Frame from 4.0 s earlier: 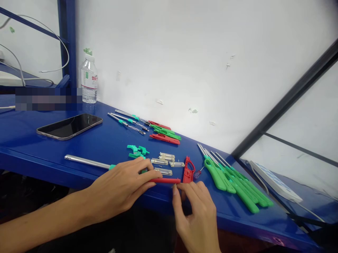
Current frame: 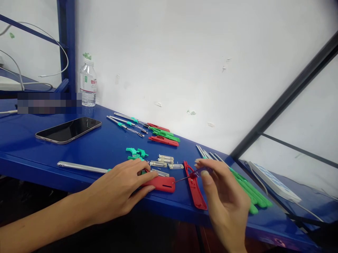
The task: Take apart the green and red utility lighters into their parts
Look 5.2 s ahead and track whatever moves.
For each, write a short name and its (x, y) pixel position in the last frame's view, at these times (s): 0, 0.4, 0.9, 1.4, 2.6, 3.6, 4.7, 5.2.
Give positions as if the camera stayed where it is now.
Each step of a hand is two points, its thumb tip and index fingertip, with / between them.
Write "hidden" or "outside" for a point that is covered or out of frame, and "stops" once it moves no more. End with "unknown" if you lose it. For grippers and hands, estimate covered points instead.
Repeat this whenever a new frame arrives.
right hand: (201, 172)/(197, 166) (198, 174)/(193, 169) (204, 171)/(195, 166) (199, 174)/(197, 175) (202, 171)/(199, 166) (207, 170)/(194, 165) (173, 172)/(175, 187) (173, 175)/(174, 185)

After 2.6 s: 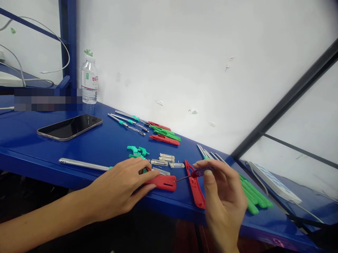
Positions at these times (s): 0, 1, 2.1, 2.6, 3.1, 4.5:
right hand: (204, 170)/(201, 165) (209, 170)/(196, 164) (174, 171)/(175, 186) (174, 174)/(175, 184) (173, 176)/(178, 189) (174, 177)/(174, 188)

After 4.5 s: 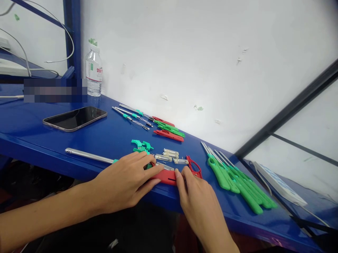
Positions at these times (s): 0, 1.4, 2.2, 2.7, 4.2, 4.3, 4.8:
right hand: (178, 173)/(178, 183) (180, 173)/(180, 184) (178, 174)/(178, 187) (171, 172)/(168, 162) (170, 175)/(166, 172) stops

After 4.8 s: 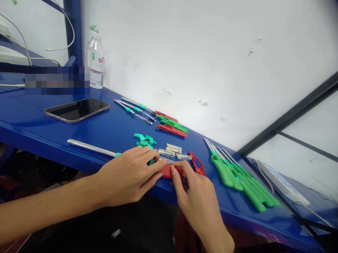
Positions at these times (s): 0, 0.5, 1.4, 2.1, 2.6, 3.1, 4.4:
right hand: (174, 170)/(170, 169) (174, 170)/(170, 169) (171, 171)/(170, 170) (171, 171)/(169, 169) (170, 172)/(169, 169) (164, 175)/(169, 168) (165, 175)/(169, 167)

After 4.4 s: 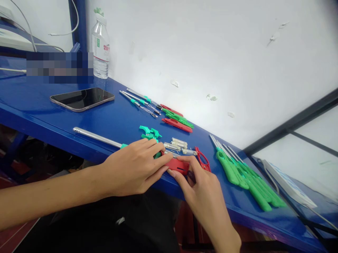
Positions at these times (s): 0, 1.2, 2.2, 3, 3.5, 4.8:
right hand: (170, 168)/(175, 161) (170, 170)/(175, 163) (170, 169)/(175, 162) (172, 169)/(176, 161) (174, 168)/(179, 159) (177, 169)/(179, 169)

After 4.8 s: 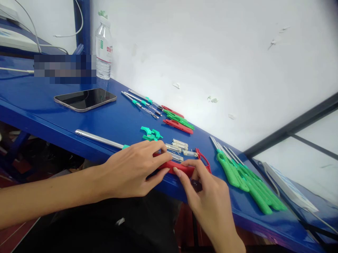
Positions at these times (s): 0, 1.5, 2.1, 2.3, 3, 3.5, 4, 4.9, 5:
small screwdriver with red and clear handle: (195, 184) (196, 184) (194, 184) (194, 185) (189, 187) stops
metal lighter nozzle assembly with teal collar: (118, 145) (120, 146) (119, 145) (120, 144) (120, 143) (119, 143) (119, 143) (111, 140) (111, 140)
left hand: (166, 166)/(170, 163) (167, 166)/(171, 166) (167, 163)/(168, 165) (166, 159)/(168, 161) (166, 160)/(172, 162) (166, 154)/(172, 156) (168, 156)/(173, 156) (162, 156)/(165, 159) (162, 157)/(166, 159)
right hand: (178, 170)/(180, 170) (178, 169)/(180, 168) (179, 169)/(176, 164) (178, 168)/(175, 165) (172, 172)/(169, 167) (171, 173)/(169, 173) (172, 172)/(169, 170) stops

